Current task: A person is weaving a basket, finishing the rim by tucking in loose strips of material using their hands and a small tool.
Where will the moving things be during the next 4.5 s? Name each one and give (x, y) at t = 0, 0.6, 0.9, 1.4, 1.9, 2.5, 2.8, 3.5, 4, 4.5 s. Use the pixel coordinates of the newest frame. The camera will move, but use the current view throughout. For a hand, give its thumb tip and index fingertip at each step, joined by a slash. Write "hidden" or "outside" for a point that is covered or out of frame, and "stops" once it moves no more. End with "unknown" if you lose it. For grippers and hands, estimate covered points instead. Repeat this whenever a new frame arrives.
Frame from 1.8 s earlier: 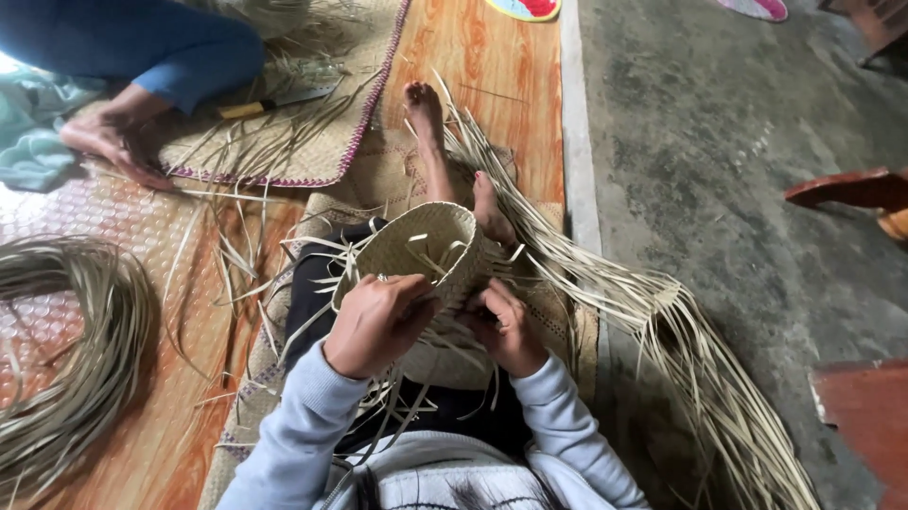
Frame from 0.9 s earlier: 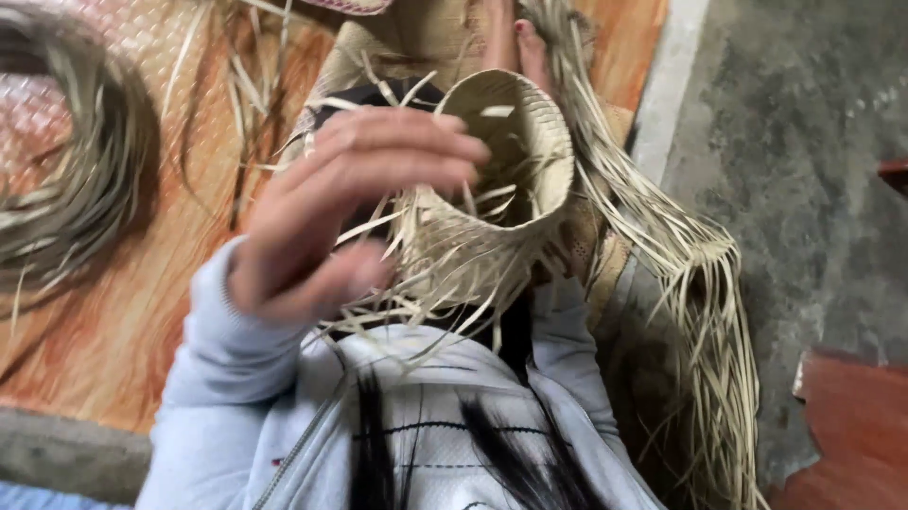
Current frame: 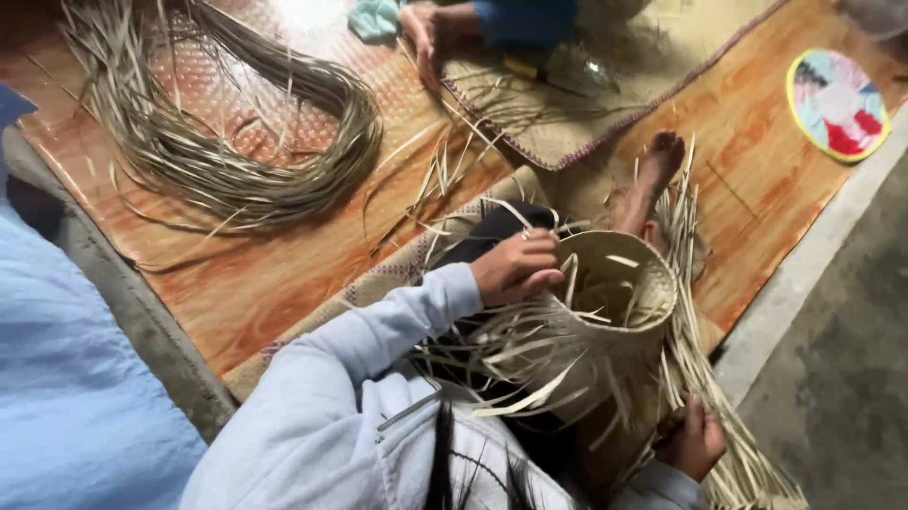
woven straw basket: (599, 312) (609, 261) (599, 291) (617, 312) (609, 317) (619, 313) (627, 318) (619, 303) stops
small dark weaving tool: hidden hidden hidden (730, 399) (711, 368) (727, 357) (724, 358) (655, 340) (609, 328) (608, 325)
left hand: (559, 272)/(547, 278) (552, 160)/(563, 160) (568, 207)/(557, 208) (568, 222)/(600, 238) (557, 307)/(552, 283) (573, 302)/(569, 278) (562, 350)/(578, 302) (593, 301)/(607, 297) (584, 296)/(587, 298) (587, 292)/(587, 299)
right hand: (701, 399)/(690, 401) (673, 404)/(663, 401) (655, 375)/(647, 372) (680, 373)/(704, 344) (663, 328)/(689, 352) (682, 316)/(700, 333) (682, 321)/(698, 337) (654, 363)/(648, 330) (642, 356)/(622, 333) (638, 358)/(619, 330)

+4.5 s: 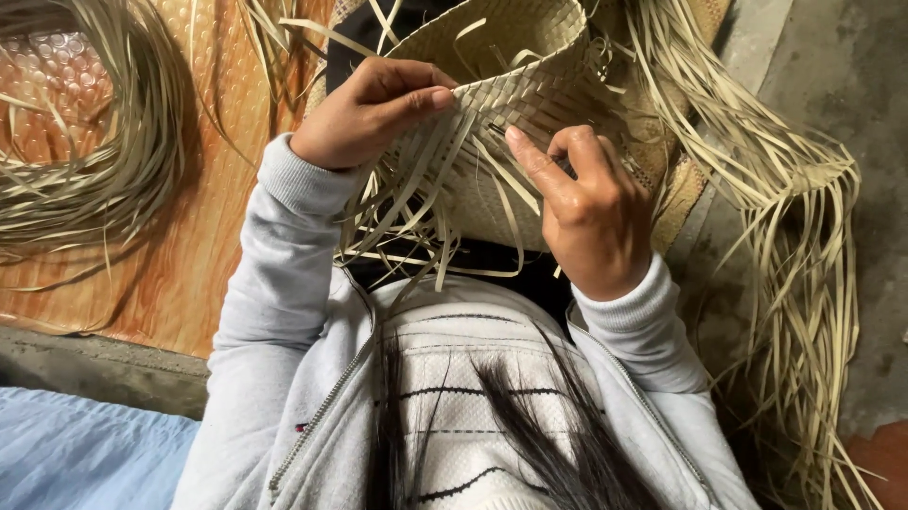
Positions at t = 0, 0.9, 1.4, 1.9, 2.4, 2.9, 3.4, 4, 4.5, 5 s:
woven straw basket: (499, 88) (502, 94) (495, 81) (489, 81) (493, 79) (499, 85) (487, 76) (494, 74) (472, 84) (464, 62)
small dark weaving tool: (498, 130) (500, 123) (501, 118) (492, 120) (495, 116) (493, 125) (493, 118) (535, 124) hidden hidden
left hand: (446, 100)/(461, 108) (457, 113)/(466, 134) (453, 96)/(445, 124) (451, 100)/(466, 114) (452, 96)/(463, 112) (466, 105)/(456, 133) (454, 93)/(467, 107) (458, 86)/(479, 98) (424, 47)/(417, 88) (356, 40)/(367, 93)
right hand: (558, 154)/(511, 130) (556, 166)/(518, 142) (573, 146)/(509, 122) (556, 152)/(504, 124) (555, 137)/(508, 117) (538, 134)/(509, 119) (525, 140)/(503, 124) (480, 172)/(518, 161) (475, 145)/(480, 151) (536, 152)/(536, 159)

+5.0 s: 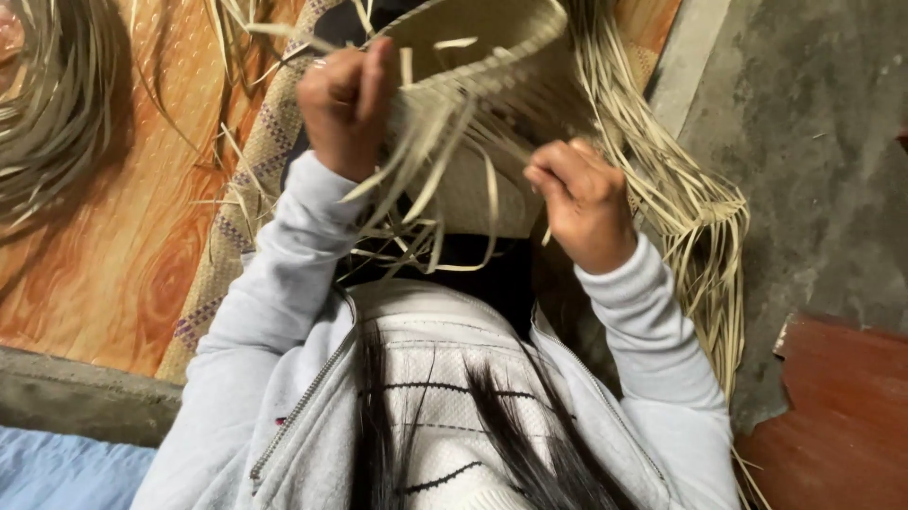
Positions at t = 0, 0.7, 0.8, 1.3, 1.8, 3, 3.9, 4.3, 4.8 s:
woven straw basket: (482, 82) (467, 96) (468, 96) (471, 106) (459, 112) (464, 112) (466, 113) (470, 116) (477, 117)
left hand: (381, 44)/(379, 95) (437, 136)/(445, 121) (438, 133)/(452, 116) (436, 151)/(450, 131) (442, 195)/(435, 176) (444, 188)/(440, 190) (444, 168)/(429, 166) (450, 173)/(438, 164) (456, 196)/(447, 195)
right hand: (535, 171)/(538, 176) (464, 177)/(471, 152) (450, 156)/(445, 148) (537, 158)/(543, 133) (483, 153)/(480, 111) (471, 161)/(469, 139) (472, 153)/(470, 129) (470, 166)/(469, 139) (481, 175)/(480, 148)

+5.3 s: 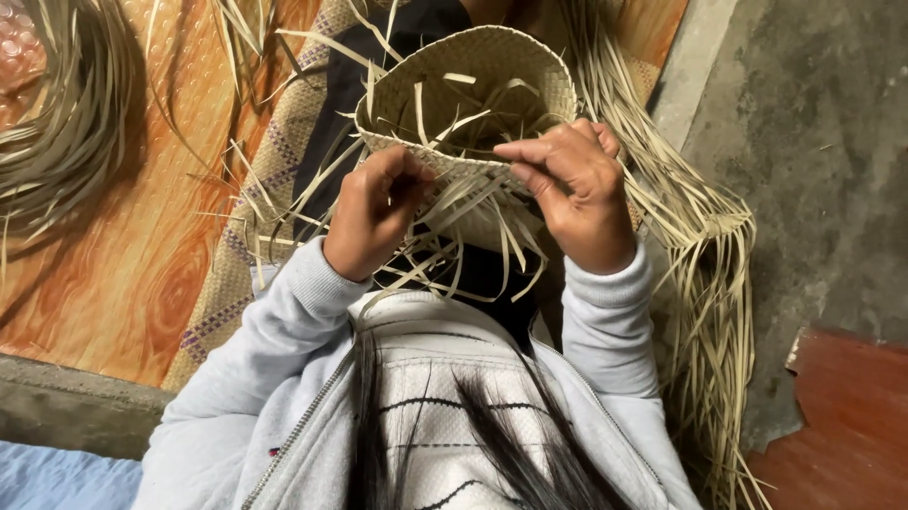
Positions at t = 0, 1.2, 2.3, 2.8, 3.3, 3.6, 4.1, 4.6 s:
woven straw basket: (468, 130) (507, 121) (495, 114) (497, 115) (514, 100) (522, 92) (503, 105) (513, 106)
left hand: (432, 184)/(432, 182) (469, 171)/(463, 181) (473, 168)/(465, 168) (476, 172)/(452, 185) (488, 181)/(493, 157) (475, 150)/(483, 149) (430, 191)/(422, 209) (447, 122)/(454, 112)
right hand: (506, 166)/(497, 156) (548, 143)/(547, 129) (527, 188)/(557, 184) (527, 186)/(550, 187) (526, 178)/(554, 177) (525, 179)/(549, 175) (514, 187)/(537, 183) (508, 190)/(534, 183)

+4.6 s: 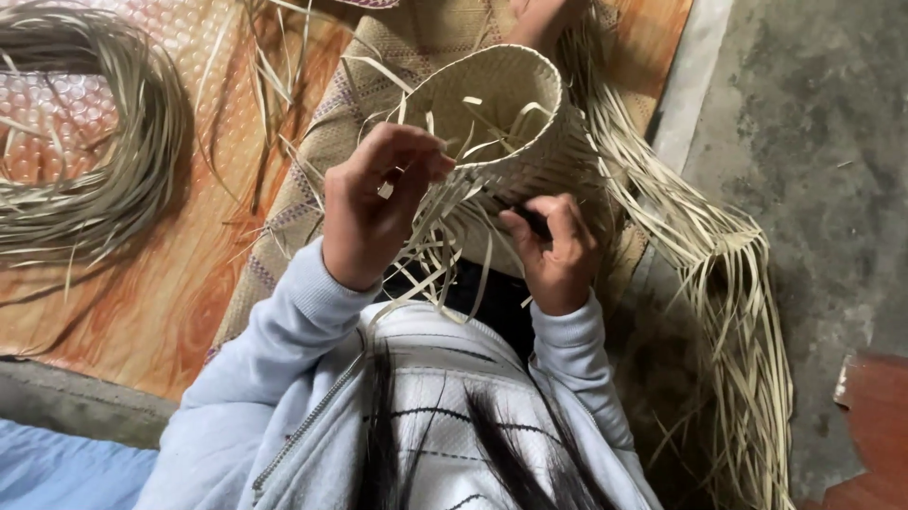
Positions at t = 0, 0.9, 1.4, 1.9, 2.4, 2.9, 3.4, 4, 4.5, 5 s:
woven straw basket: (497, 139) (481, 148) (474, 151) (474, 152) (476, 152) (478, 152) (480, 154) (482, 156) (483, 155) (493, 157)
left hand: (437, 153)/(441, 144) (435, 172)/(443, 167) (453, 201)/(447, 197) (465, 198)/(454, 189) (467, 199)/(459, 192) (464, 201)/(456, 193) (472, 204)/(464, 194) (478, 209)/(466, 193) (470, 204)/(461, 183) (474, 199)/(466, 187)
right hand: (502, 213)/(526, 207) (503, 211)/(526, 209) (497, 212)/(522, 212) (498, 217)/(525, 220) (501, 219)/(525, 223) (504, 218)/(526, 218) (507, 222)/(531, 222) (509, 225)/(533, 223) stops

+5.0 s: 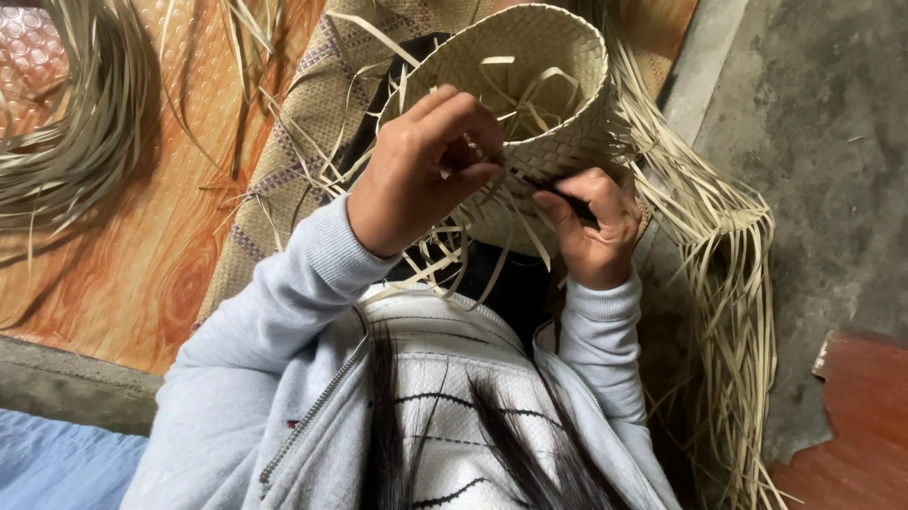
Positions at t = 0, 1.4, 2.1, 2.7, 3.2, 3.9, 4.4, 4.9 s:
woven straw basket: (518, 113) (528, 120) (525, 117) (535, 120) stops
small dark weaving tool: (553, 193) (554, 203) (532, 194) (529, 197) (532, 199) stops
left hand: (494, 161)/(490, 147) (535, 235)/(540, 140) (507, 176)/(544, 114) (514, 179)/(524, 118) (519, 183)/(508, 143) (490, 179)/(473, 144) (504, 186)/(507, 184) (496, 183)/(507, 174)
right hand: (531, 196)/(557, 193) (541, 205)/(551, 195) (538, 207)/(541, 189) (549, 204)/(541, 194) (547, 212)/(534, 204) (554, 213)/(557, 205) (547, 209)/(544, 199) (555, 210)/(550, 203)

